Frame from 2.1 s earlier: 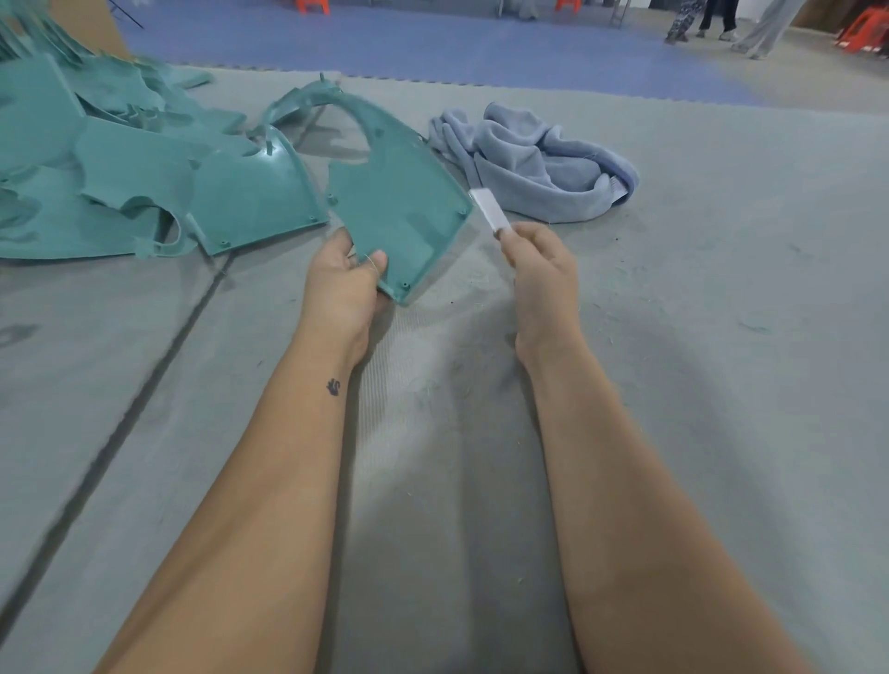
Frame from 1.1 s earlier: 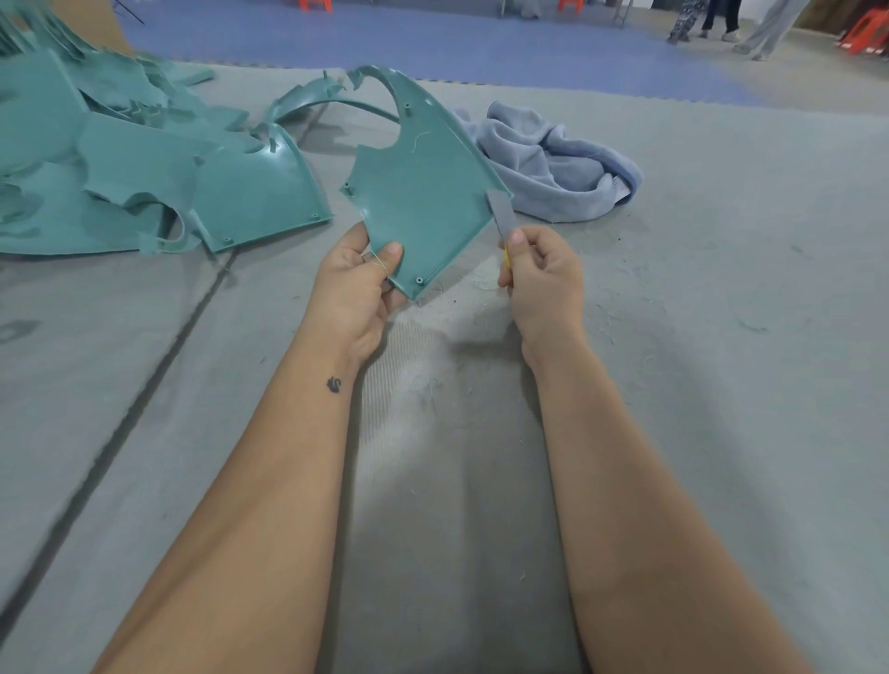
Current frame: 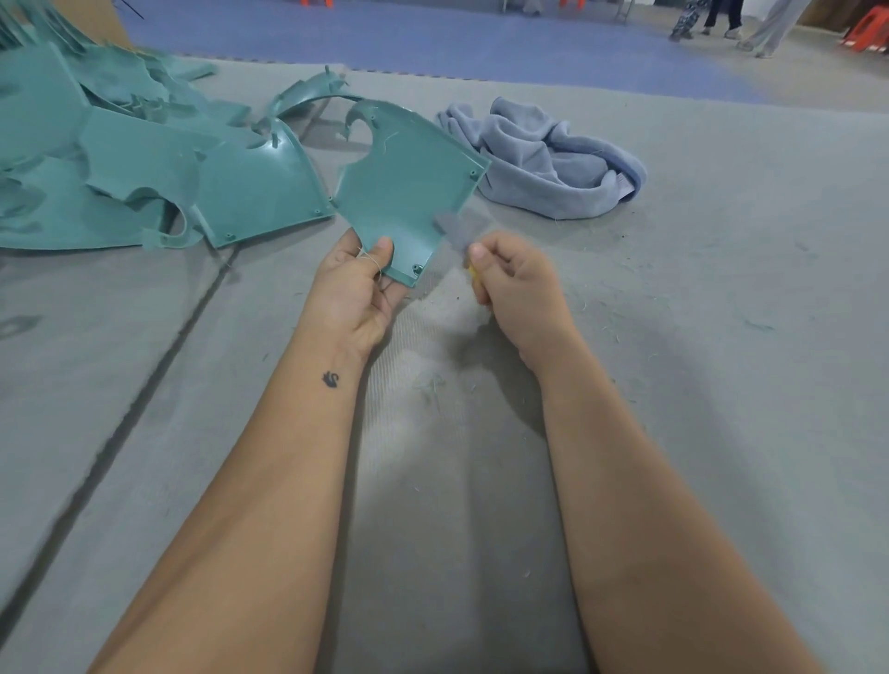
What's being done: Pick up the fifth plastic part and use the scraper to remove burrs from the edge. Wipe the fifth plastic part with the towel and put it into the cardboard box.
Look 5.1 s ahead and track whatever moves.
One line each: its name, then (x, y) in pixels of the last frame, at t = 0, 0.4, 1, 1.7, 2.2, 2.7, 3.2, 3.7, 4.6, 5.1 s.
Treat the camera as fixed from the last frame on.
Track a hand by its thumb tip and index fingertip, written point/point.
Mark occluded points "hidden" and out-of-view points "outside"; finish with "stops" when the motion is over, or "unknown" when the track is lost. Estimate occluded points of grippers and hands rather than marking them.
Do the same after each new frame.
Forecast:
teal plastic panel with curved arm: (407, 188) (393, 186) (434, 195) (403, 214) (412, 238) (413, 238) (412, 241) (402, 237) (386, 222) (368, 188)
yellow-handled scraper: (465, 250) (440, 289) (534, 261) (534, 261) (534, 261) (534, 261) (534, 261) (534, 261) hidden hidden
light blue towel: (549, 163) (549, 163) (549, 163) (549, 163) (542, 145) (557, 110) (523, 175) (526, 196) (534, 225) (523, 227)
left hand: (390, 243)/(397, 214) (378, 241)/(384, 216) (400, 246)/(408, 215) (353, 193)/(403, 205) (396, 243)/(397, 225) (396, 242)/(403, 226) (377, 234)/(397, 221) (377, 235)/(389, 217) (353, 210)/(380, 198) (361, 206)/(396, 212)
right hand: (472, 251)/(466, 270) (444, 286)/(445, 302) (524, 203)/(482, 223) (421, 271)/(427, 242) (505, 207)/(504, 220) (599, 97)/(626, 42) (587, 159)/(574, 165) (544, 259)/(552, 255) (468, 257)/(450, 257) (411, 281)/(389, 254)

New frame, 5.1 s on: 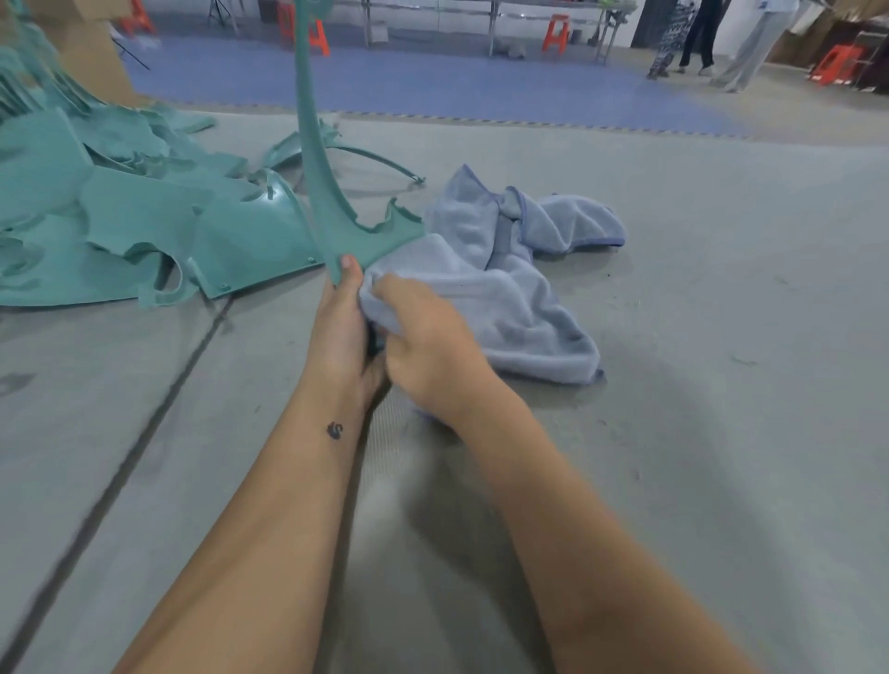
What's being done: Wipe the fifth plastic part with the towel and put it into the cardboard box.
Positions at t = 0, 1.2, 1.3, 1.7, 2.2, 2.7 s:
teal plastic panel with curved arm: (358, 239) (348, 254) (373, 282) (335, 237) (366, 271) (386, 317)
light blue towel: (507, 278) (488, 270) (496, 270) (480, 281) (497, 265) (497, 263)
left hand: (351, 257)/(386, 260) (342, 273)/(381, 267) (344, 271)/(380, 266) (329, 263)/(382, 270) (367, 278)/(375, 265) (383, 313)/(394, 285)
right hand: (401, 328)/(379, 302) (388, 298)/(381, 260) (414, 286)/(401, 267) (382, 331)/(362, 327) (406, 294)/(402, 279) (478, 287)/(492, 308)

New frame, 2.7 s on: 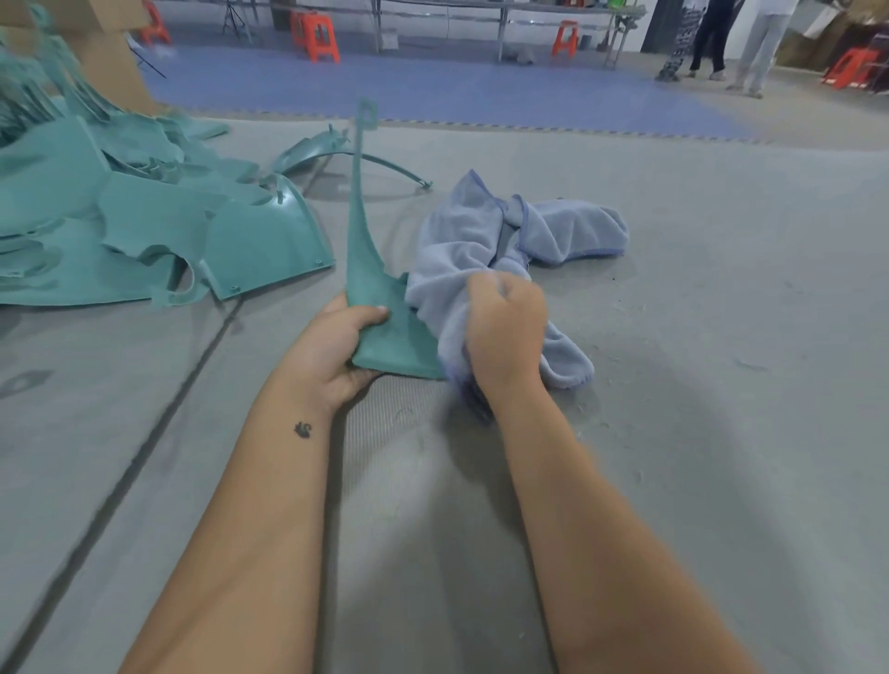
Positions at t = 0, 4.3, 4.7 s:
teal plastic panel with curved arm: (392, 320) hidden (338, 347)
light blue towel: (500, 267) (506, 292) (501, 287)
right hand: (482, 290)/(495, 310) (389, 351)/(411, 364) (408, 314)/(430, 333)

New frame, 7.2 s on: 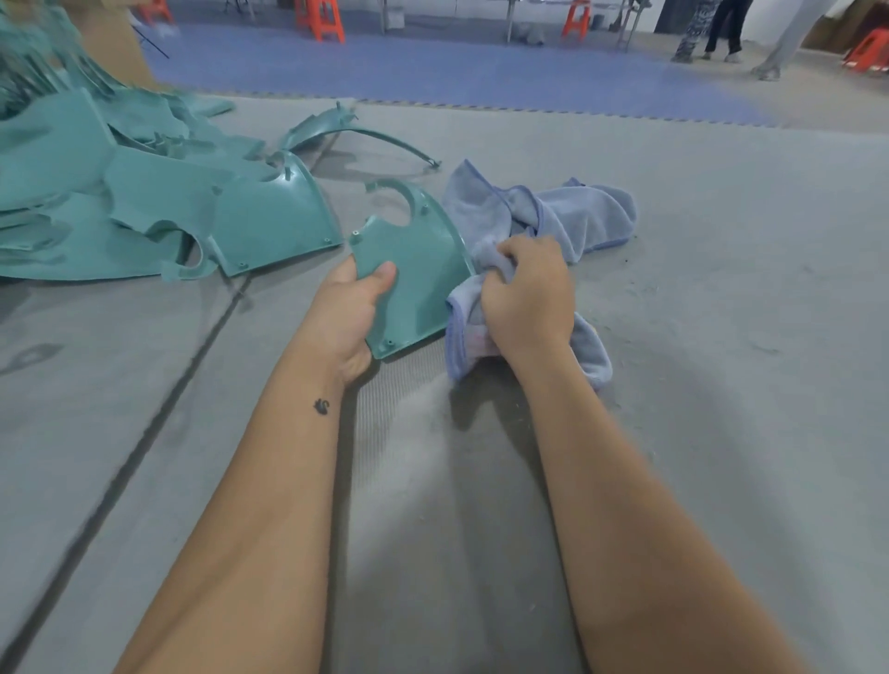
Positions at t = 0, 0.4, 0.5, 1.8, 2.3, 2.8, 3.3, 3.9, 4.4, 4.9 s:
teal plastic panel with curved arm: (414, 271) (406, 281) (402, 280) (431, 255) (391, 242) (359, 233) (365, 246) (453, 258) (510, 140) outside
light blue towel: (528, 250) (529, 259) (528, 265) (523, 278) (550, 261) (551, 282) stops
left hand: (391, 266)/(405, 246) (404, 275)/(418, 247) (402, 254)/(421, 240) (396, 267)/(414, 263) (333, 232)/(348, 229) (353, 247)/(381, 220) (329, 245)/(327, 198) (363, 226)/(375, 230) (423, 188)/(410, 170) outside
right hand: (506, 269)/(498, 263) (488, 243)/(485, 223) (460, 258)/(449, 234) (402, 339)/(398, 344) (514, 282)/(512, 300) (366, 269)/(361, 211) (456, 238)/(433, 245) (527, 225)/(521, 237) (545, 189)/(545, 164) outside

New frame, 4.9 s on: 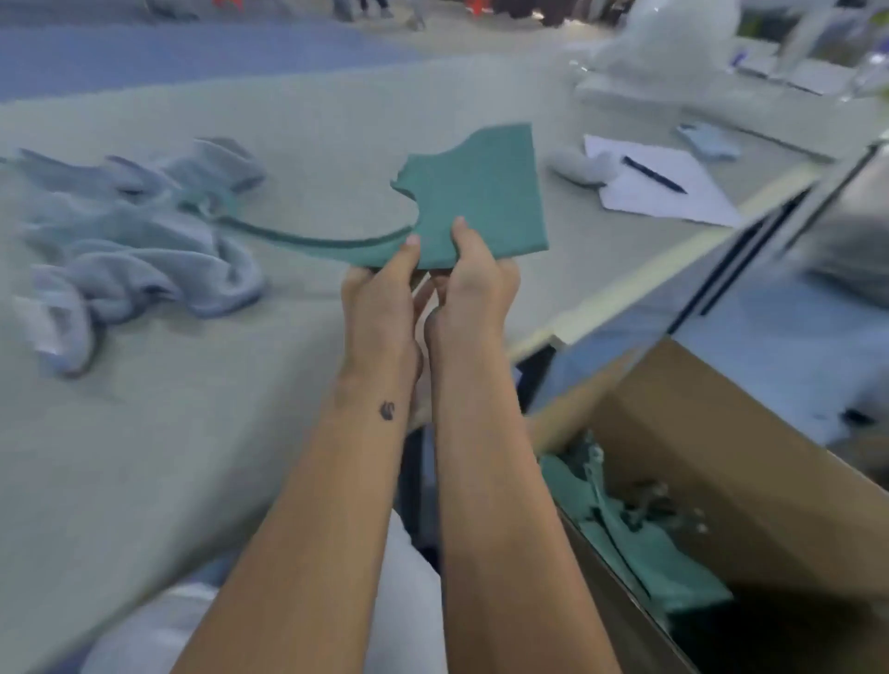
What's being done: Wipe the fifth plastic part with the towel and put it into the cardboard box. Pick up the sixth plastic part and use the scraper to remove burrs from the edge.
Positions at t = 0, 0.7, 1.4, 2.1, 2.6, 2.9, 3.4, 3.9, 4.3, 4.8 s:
teal plastic panel with curved arm: (469, 197) (778, 550) (692, 578) hidden hidden hidden hidden hidden hidden hidden
light blue towel: (139, 243) (139, 243) (139, 243) (139, 243) (139, 243) (127, 219) (150, 221) (138, 165) (221, 169) (212, 173)
left hand: (420, 248)/(422, 233) (682, 482)/(701, 490) (507, 273)/(539, 266) outside outside outside outside outside outside outside
right hand: (446, 234)/(450, 222) (722, 515)/(707, 523) (540, 234)/(534, 212) outside outside outside (94, 264)/(135, 225) (156, 139)/(183, 135) (184, 187)/(177, 184) (201, 240)/(181, 213)

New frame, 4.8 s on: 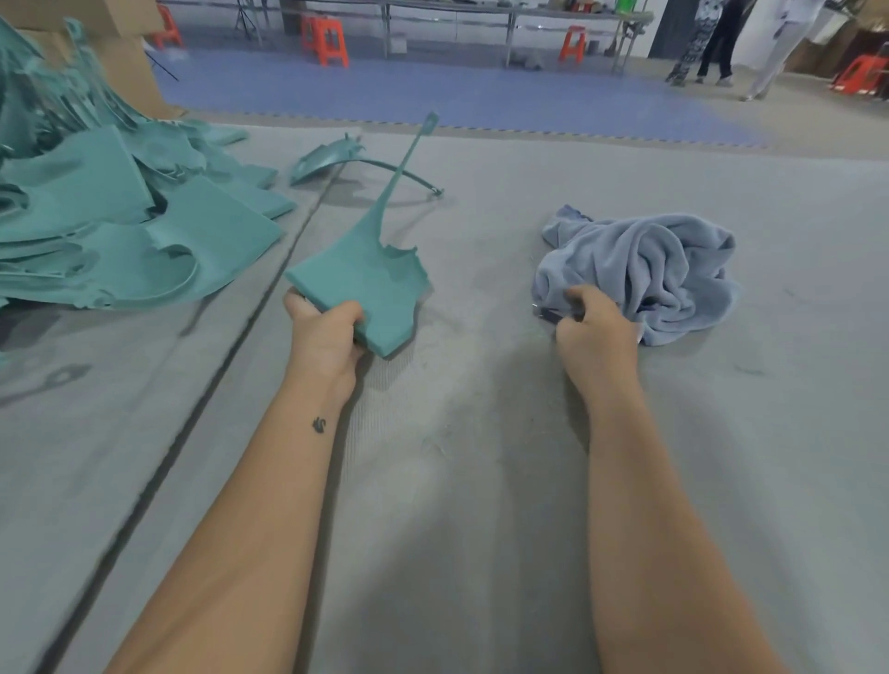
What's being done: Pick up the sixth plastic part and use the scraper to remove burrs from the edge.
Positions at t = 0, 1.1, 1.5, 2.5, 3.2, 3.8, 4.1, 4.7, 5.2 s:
teal plastic panel with curved arm: (367, 285) (444, 313) (434, 288) (509, 258) (454, 246) (455, 244) (451, 242) (459, 256) (459, 256)
yellow-handled scraper: (576, 331) (576, 331) (529, 331) (520, 288) (503, 276) (453, 304) (439, 302) (425, 331) (441, 315)
left hand: (358, 317)/(328, 283) (384, 285)/(386, 329) (367, 322)/(358, 292) (436, 312)/(418, 335) (389, 288)/(371, 336) (388, 287)/(381, 334) (388, 285)/(384, 335) (362, 279)/(397, 332) (359, 277)/(386, 340)
right hand: (577, 323)/(567, 288) (550, 310)/(546, 297) (561, 335)/(572, 330) (496, 292)/(504, 313) (492, 275)/(479, 283) (454, 285)/(453, 330) (440, 290)/(445, 322) (433, 317)/(429, 350) (450, 305)/(446, 336)

